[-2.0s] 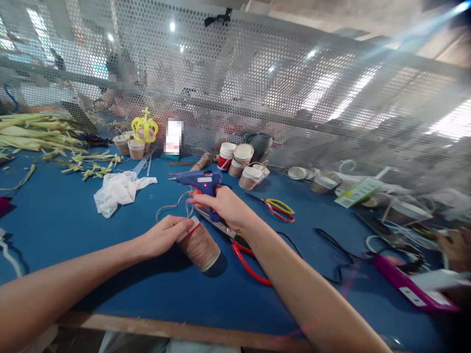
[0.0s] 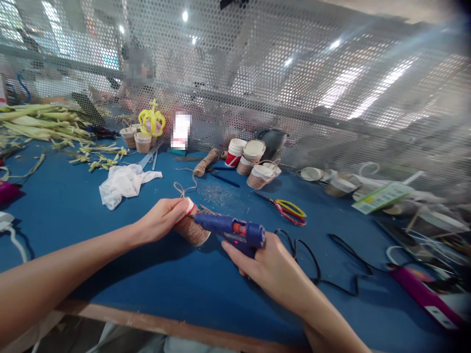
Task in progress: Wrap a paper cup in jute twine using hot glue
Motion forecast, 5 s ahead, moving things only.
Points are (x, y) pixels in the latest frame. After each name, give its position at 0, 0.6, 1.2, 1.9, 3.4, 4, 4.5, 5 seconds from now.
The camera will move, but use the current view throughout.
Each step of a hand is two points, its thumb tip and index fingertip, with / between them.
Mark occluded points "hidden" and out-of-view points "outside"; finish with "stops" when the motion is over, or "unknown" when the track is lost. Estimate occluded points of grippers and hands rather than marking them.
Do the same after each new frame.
blue hot glue gun: (235, 232) (241, 223) (241, 225) (239, 229) (241, 224) (235, 232) (240, 217) (249, 189)
right hand: (223, 240)/(232, 250) (228, 233)/(242, 252) (227, 237)/(239, 255) (226, 238)/(239, 253) (227, 235)/(236, 252) (223, 242)/(234, 258) (227, 229)/(239, 249) (242, 194)/(249, 204)

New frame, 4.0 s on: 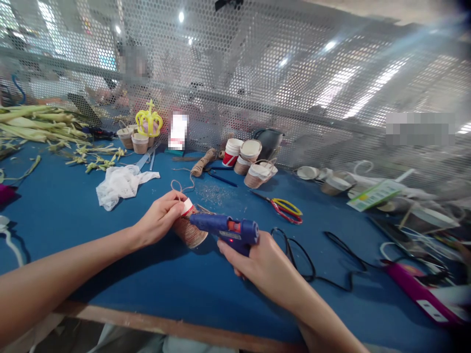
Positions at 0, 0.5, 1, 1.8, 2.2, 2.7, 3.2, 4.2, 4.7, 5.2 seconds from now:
twine-wrapped paper cup: (189, 227) (189, 224) (189, 225) (191, 231) (192, 226) (193, 228) (196, 231) (199, 233) (196, 216) (202, 203)
blue hot glue gun: (230, 230) (236, 216) (245, 188) (243, 200) stops
strand of jute twine: (177, 186) (176, 186) (177, 186) (164, 195) (191, 185) (201, 193) (203, 198) (196, 192) (189, 186) (173, 200)
left hand: (183, 203)/(191, 218) (182, 202)/(189, 217) (183, 204)/(185, 221) (186, 209)/(187, 226) (198, 233)/(193, 224) (200, 239)/(198, 225) (201, 242)/(200, 229) (201, 245)/(196, 235) (200, 229)/(201, 212) (174, 181)/(172, 185)
right hand: (219, 240)/(230, 256) (223, 228)/(235, 248) (239, 194)/(246, 203) (171, 198)/(171, 200) (200, 191)/(200, 194) (210, 198)/(207, 194) (210, 200)/(207, 197) (205, 206)/(199, 203) (205, 199)/(194, 200) (199, 209)/(204, 192)

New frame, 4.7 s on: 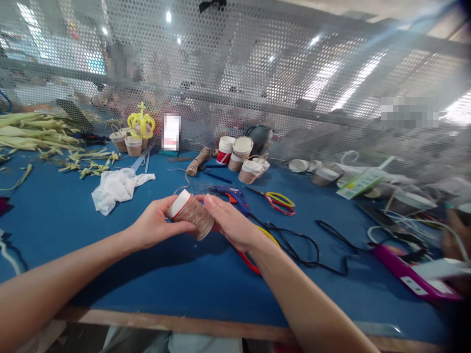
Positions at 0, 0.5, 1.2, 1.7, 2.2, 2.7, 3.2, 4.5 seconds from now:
twine-wrapped paper cup: (192, 215) (197, 202) (196, 211) (209, 241) (202, 226) (198, 223) (194, 220) (190, 217)
blue hot glue gun: (233, 196) (233, 196) (233, 196) (233, 196) (231, 195) (243, 181) (235, 216) (225, 231)
strand of jute twine: (184, 186) (170, 200) (176, 191) stops
left hand: (197, 227)/(197, 210) (169, 182)/(168, 186) (193, 220)/(197, 212) (198, 250)/(202, 252) (191, 235)/(194, 239) (190, 232)/(197, 230) (190, 228)/(198, 221) (188, 230)/(197, 219)
right hand: (200, 197)/(190, 199) (194, 207)/(200, 190) (193, 228)/(194, 197) (196, 183)/(179, 202) (238, 205)/(238, 205) (236, 200)/(240, 202) (224, 225)/(230, 231) (225, 236)/(221, 241)

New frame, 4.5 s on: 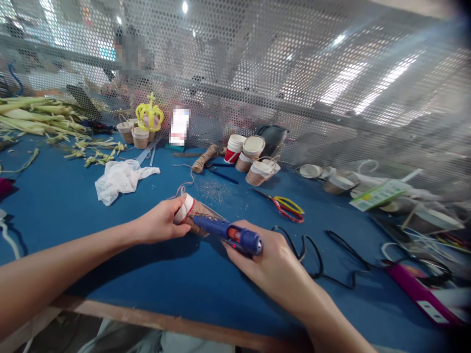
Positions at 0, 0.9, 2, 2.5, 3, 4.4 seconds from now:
blue hot glue gun: (232, 234) (235, 232) (235, 233) (242, 223) (243, 221) (239, 229)
left hand: (191, 228)/(200, 218) (190, 227)/(200, 216) (189, 228)/(200, 218) (186, 229)/(202, 208) (186, 231)/(199, 214) (188, 230)/(198, 215)
right hand: (230, 239)/(225, 243) (233, 236)/(229, 242) (232, 237)/(230, 245) (232, 229)/(235, 237) (233, 228)/(243, 240) (232, 235)/(234, 243)

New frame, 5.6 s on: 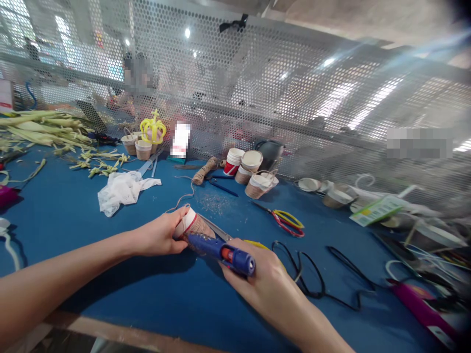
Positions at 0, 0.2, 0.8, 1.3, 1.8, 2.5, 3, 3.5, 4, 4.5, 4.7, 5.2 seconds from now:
twine-wrapped paper cup: (194, 227) (194, 232) (196, 233) (195, 234) (196, 235) (200, 242) (202, 245) (206, 247) (209, 248) (208, 242) (205, 233) (203, 228)
blue hot glue gun: (224, 255) (236, 243) (242, 224) (245, 200) (244, 211) stops
strand of jute twine: (183, 197) (183, 197) (183, 197) (183, 197) (183, 197) (211, 206) (215, 217) (212, 215) (213, 210) (192, 195) stops
left hand: (189, 244)/(198, 229) (188, 243)/(197, 228) (186, 244)/(196, 226) (186, 244)/(195, 228) (185, 247)/(195, 229) (191, 252)/(203, 230) (191, 252)/(203, 235) (193, 253)/(205, 234) (193, 256)/(208, 234) (196, 251)/(206, 228) (198, 243)/(203, 217) (197, 238)/(200, 221)
right hand: (227, 260)/(226, 269) (232, 249)/(230, 256) (232, 233)/(231, 236) (243, 203)/(245, 214) (204, 206)/(196, 202) (220, 212)/(217, 207) (223, 212)/(221, 208) (220, 214)/(218, 213) (214, 219)/(211, 216) (219, 211)/(202, 217) (212, 229)/(195, 216) (201, 234)/(197, 214)

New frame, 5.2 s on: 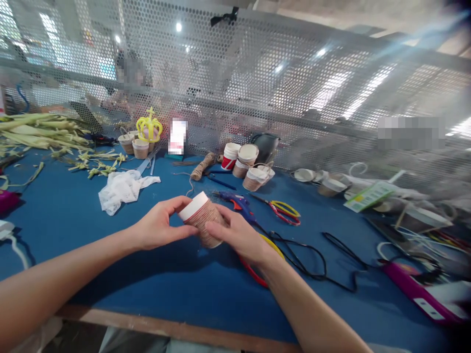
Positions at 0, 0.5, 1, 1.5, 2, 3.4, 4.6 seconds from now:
twine-wrapped paper cup: (204, 220) (196, 225) (202, 238) (200, 235) (204, 225) (205, 234) (213, 233)
left hand: (198, 229)/(200, 214) (198, 231)/(196, 221) (202, 247)/(203, 235) (201, 245)/(206, 230) (196, 231)/(205, 227) (204, 232)/(201, 235) (201, 239)/(205, 237)
right hand: (202, 225)/(197, 208) (192, 242)/(195, 198) (210, 216)/(200, 210) (208, 223)/(197, 205) (202, 227)/(200, 198) (203, 230)/(198, 200) (246, 209)/(246, 210)

